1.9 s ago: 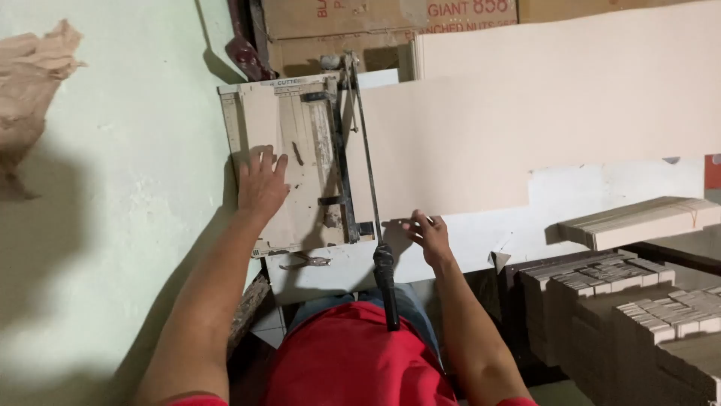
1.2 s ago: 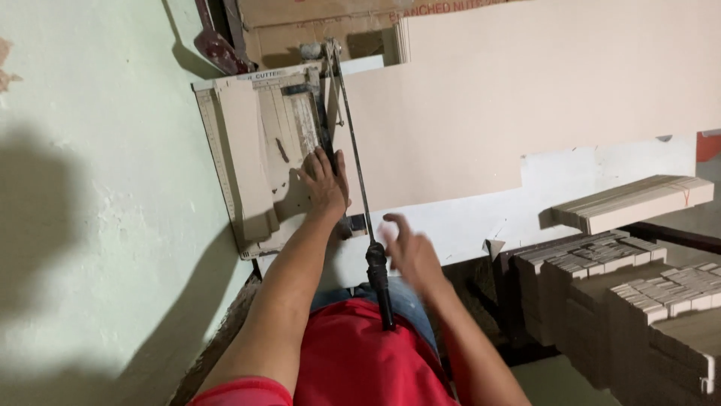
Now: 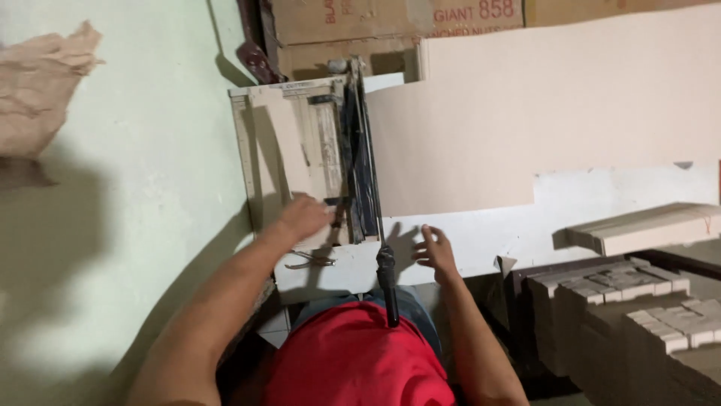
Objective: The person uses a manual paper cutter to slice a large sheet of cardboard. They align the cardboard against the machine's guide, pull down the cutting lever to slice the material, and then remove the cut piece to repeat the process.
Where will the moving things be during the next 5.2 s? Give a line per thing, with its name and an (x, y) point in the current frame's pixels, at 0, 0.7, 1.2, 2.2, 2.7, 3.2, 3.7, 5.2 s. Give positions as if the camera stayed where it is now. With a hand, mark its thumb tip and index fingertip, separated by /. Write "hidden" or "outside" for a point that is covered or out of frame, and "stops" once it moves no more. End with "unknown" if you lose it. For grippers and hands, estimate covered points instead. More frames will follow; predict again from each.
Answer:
beige cardboard sheet: (451, 144) (437, 149) (434, 148) (440, 152) (440, 150) (427, 149) (424, 149) (436, 154)
left hand: (323, 218)/(327, 219) (289, 185)/(262, 162) (362, 201)/(353, 158) (355, 191)/(362, 185) (300, 201)/(298, 206) (368, 201)/(359, 160) (365, 208)/(351, 163) (300, 201)/(301, 197)
right hand: (424, 222)/(428, 227) (418, 213)/(415, 219) (409, 223)/(412, 227) (393, 248)/(387, 235) (445, 206)/(447, 215) (421, 213)/(420, 217) (360, 281)/(386, 237) (444, 208)/(445, 219)

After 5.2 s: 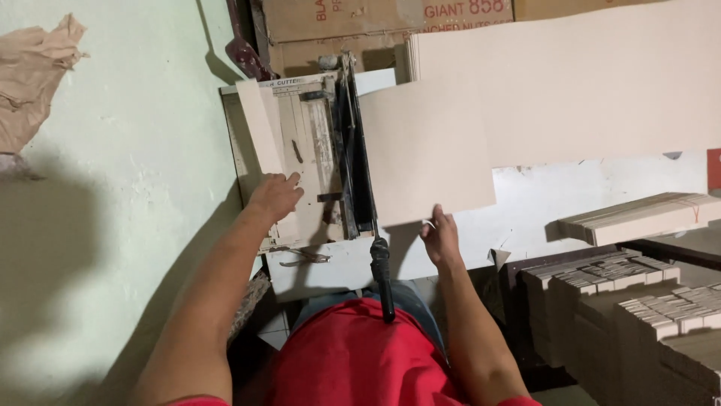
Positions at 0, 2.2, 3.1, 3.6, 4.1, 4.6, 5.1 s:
beige cardboard sheet: (426, 150) (417, 148) (401, 145) (399, 148) (406, 147) stops
left hand: (293, 200)/(294, 196) (337, 219)/(339, 219) (359, 202)/(347, 157) (355, 204)/(345, 160) (354, 204)/(347, 156) (362, 211)/(361, 209) (300, 197)/(294, 175)
right hand: (436, 204)/(437, 215) (408, 221)/(412, 225) (399, 206)/(396, 214) (368, 271)/(381, 235) (375, 264)/(380, 233) (403, 240)/(400, 235) (409, 211)/(415, 217)

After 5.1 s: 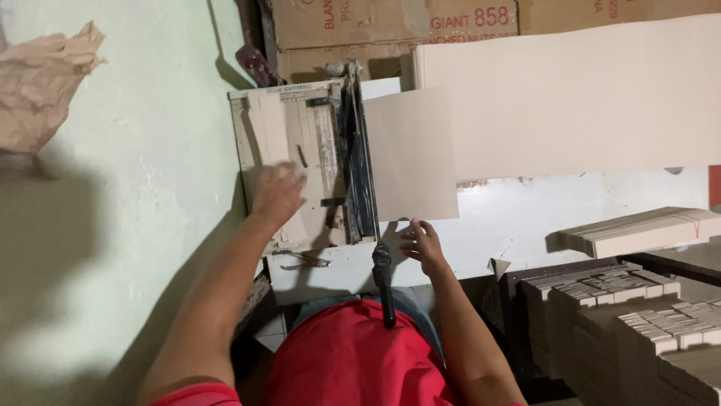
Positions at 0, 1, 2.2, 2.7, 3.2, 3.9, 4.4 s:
beige cardboard sheet: (411, 156) (413, 163) (395, 151) (402, 153) (402, 153) (388, 166) (384, 153)
left hand: (306, 199)/(300, 176) (292, 162)/(254, 135) (357, 204)/(343, 165) (359, 206)/(353, 160) (338, 228)/(339, 222) (339, 200)/(341, 179) (359, 206)/(347, 166)
right hand: (413, 216)/(419, 222) (442, 218)/(441, 226) (368, 261)/(386, 231) (372, 268)/(388, 239) (407, 235)/(407, 239) (406, 222)/(407, 229) (393, 217)/(392, 231)

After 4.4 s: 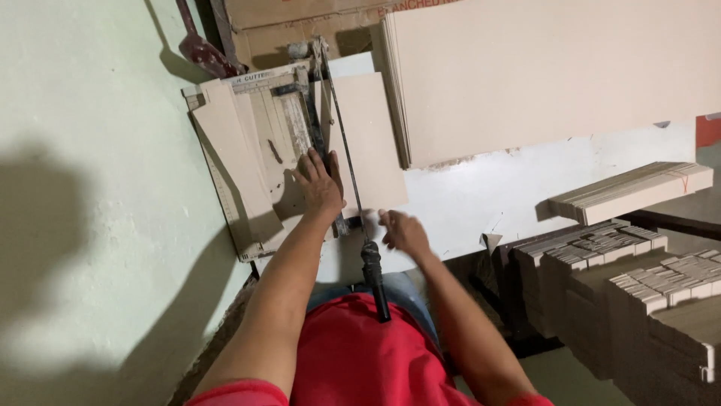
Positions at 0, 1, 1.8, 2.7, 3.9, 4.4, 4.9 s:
beige cardboard sheet: (363, 142) (373, 149) (375, 168) (354, 148) (363, 143) (359, 168) (346, 151)
left hand: (342, 201)/(325, 160) (344, 225)/(339, 227) (285, 213)/(283, 202) (342, 198)/(330, 157) (286, 213)/(291, 213) (311, 204)/(309, 191) (342, 197)/(329, 155)
right hand: (379, 213)/(379, 226) (393, 204)/(414, 189) (402, 215)/(405, 200) (376, 224)/(386, 203) (370, 205)/(394, 173) (382, 203)/(381, 194) (376, 191)/(372, 178)

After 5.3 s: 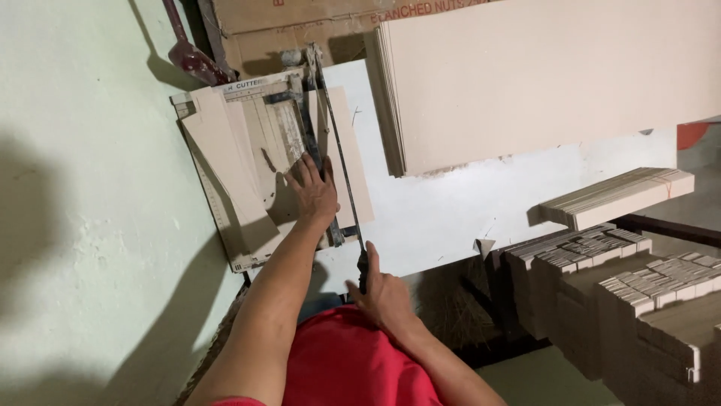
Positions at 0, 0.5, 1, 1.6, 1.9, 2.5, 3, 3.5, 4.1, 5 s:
paper cutter lever with black handle: (357, 226) (362, 235) stops
beige cardboard sheet: (342, 156) (352, 159) (351, 154) (363, 174) (339, 160) (334, 160) (335, 162) (331, 154) (331, 155) (335, 164)
left hand: (340, 208)/(324, 165) (354, 203)/(335, 162) (305, 232)/(307, 229) (247, 173)/(210, 160) (249, 171)/(211, 163) (254, 174)/(214, 165) (296, 184)/(271, 150) (336, 205)/(326, 160) (337, 208)/(322, 164) (335, 178)/(344, 179)
right hand: (351, 289)/(371, 245) (354, 283)/(375, 246) (363, 209)/(382, 195) (379, 219)/(383, 217) (357, 201)/(359, 198) (358, 201)/(357, 198) (357, 197)/(351, 191) (351, 190)/(346, 185) (375, 234)/(377, 212) (368, 293)/(377, 254)

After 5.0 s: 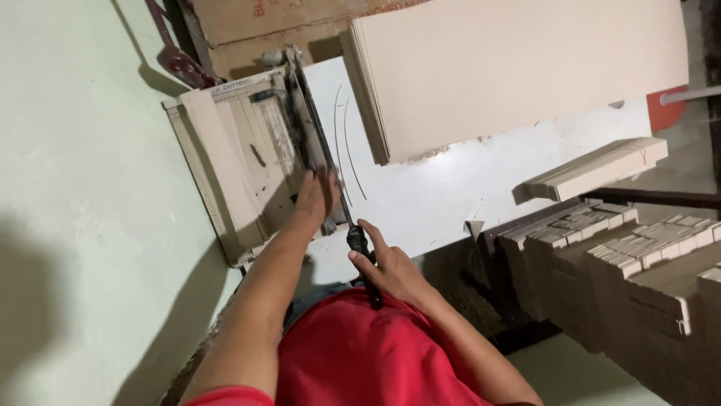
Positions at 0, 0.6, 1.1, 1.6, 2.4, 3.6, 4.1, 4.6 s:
long beige cardboard sheet: (524, 65) (524, 65) (524, 65) (524, 65) (524, 65) (531, 55) (535, 60) (537, 51)
left hand: (318, 165)/(328, 166) (259, 176)/(258, 174) (199, 136)/(193, 138) (243, 151)/(204, 148) (262, 209)/(225, 206) (406, 149)/(388, 141) (399, 137)/(395, 137) (398, 141)/(392, 137)
right hand: (351, 257)/(359, 224) (397, 240)/(404, 221) (421, 266)/(429, 258) (436, 282)/(442, 275) (430, 320)/(436, 312) (455, 195)/(456, 192) (460, 142)/(451, 145) (468, 140)/(472, 144)

